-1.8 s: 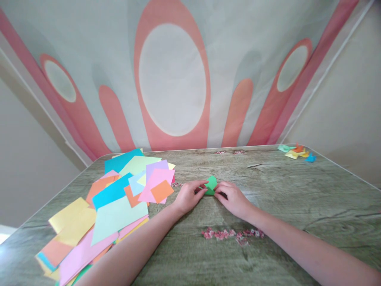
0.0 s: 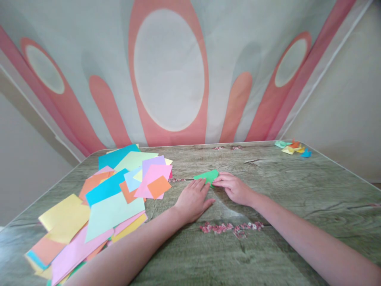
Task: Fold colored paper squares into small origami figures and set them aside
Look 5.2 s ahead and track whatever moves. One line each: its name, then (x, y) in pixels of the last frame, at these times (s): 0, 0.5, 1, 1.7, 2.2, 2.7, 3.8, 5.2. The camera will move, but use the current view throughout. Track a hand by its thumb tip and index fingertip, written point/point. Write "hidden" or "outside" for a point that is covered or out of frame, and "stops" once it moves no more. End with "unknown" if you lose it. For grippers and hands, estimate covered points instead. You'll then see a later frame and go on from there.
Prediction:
left hand: (214, 200)/(210, 185) (215, 203)/(211, 185) (216, 204)/(211, 185) (216, 204)/(211, 185) (215, 204)/(211, 186) (216, 204)/(211, 186) (214, 201)/(211, 186) (199, 181)/(197, 176)
right hand: (225, 186)/(210, 186) (225, 185)/(212, 187) (223, 186)/(212, 190) (222, 188)/(212, 191) (224, 188)/(211, 190) (221, 190)/(210, 190) (219, 193)/(209, 189) (220, 190)/(208, 189)

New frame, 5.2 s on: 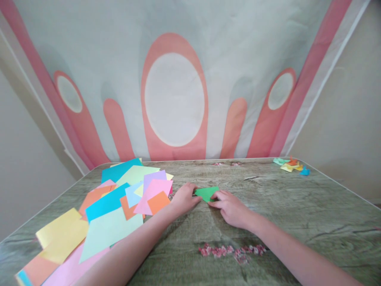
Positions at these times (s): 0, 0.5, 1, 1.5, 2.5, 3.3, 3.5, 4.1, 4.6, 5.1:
left hand: (200, 197)/(198, 191) (204, 198)/(200, 190) (204, 199)/(200, 191) (204, 200)/(201, 191) (204, 199)/(202, 192) (205, 200)/(208, 195) (206, 201)/(208, 197) (214, 208)/(208, 198) stops
right hand: (221, 207)/(209, 206) (214, 204)/(209, 201) (212, 199)/(211, 190) (213, 199)/(212, 192) (213, 199)/(212, 192) (213, 199)/(209, 194) (213, 200)/(209, 195) (212, 200)/(210, 198) (219, 200)/(211, 197) (237, 200)/(221, 194)

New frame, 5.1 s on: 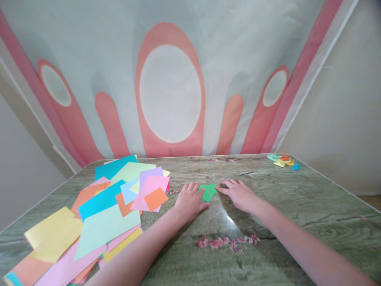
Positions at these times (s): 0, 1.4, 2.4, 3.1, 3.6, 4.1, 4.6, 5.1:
green folded paper: (208, 191) (207, 189) (205, 197) (207, 200) (208, 197) (208, 192) stops
left hand: (211, 205)/(205, 191) (198, 199)/(194, 194) (201, 199)/(197, 190) (201, 205)/(199, 195) (202, 199)/(201, 192) (197, 198)/(204, 195) (206, 199)/(205, 199) (204, 195)/(201, 198)
right hand: (233, 194)/(217, 189) (219, 194)/(211, 189) (214, 196)/(213, 189) (215, 200)/(211, 190) (216, 196)/(212, 189) (219, 194)/(218, 195) (218, 196)/(217, 197) (218, 191)/(220, 195)

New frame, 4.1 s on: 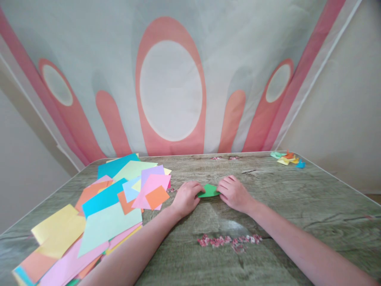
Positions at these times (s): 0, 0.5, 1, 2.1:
left hand: (198, 197)/(205, 194) (207, 198)/(206, 198) (204, 194)/(201, 197) (206, 198)/(212, 196)

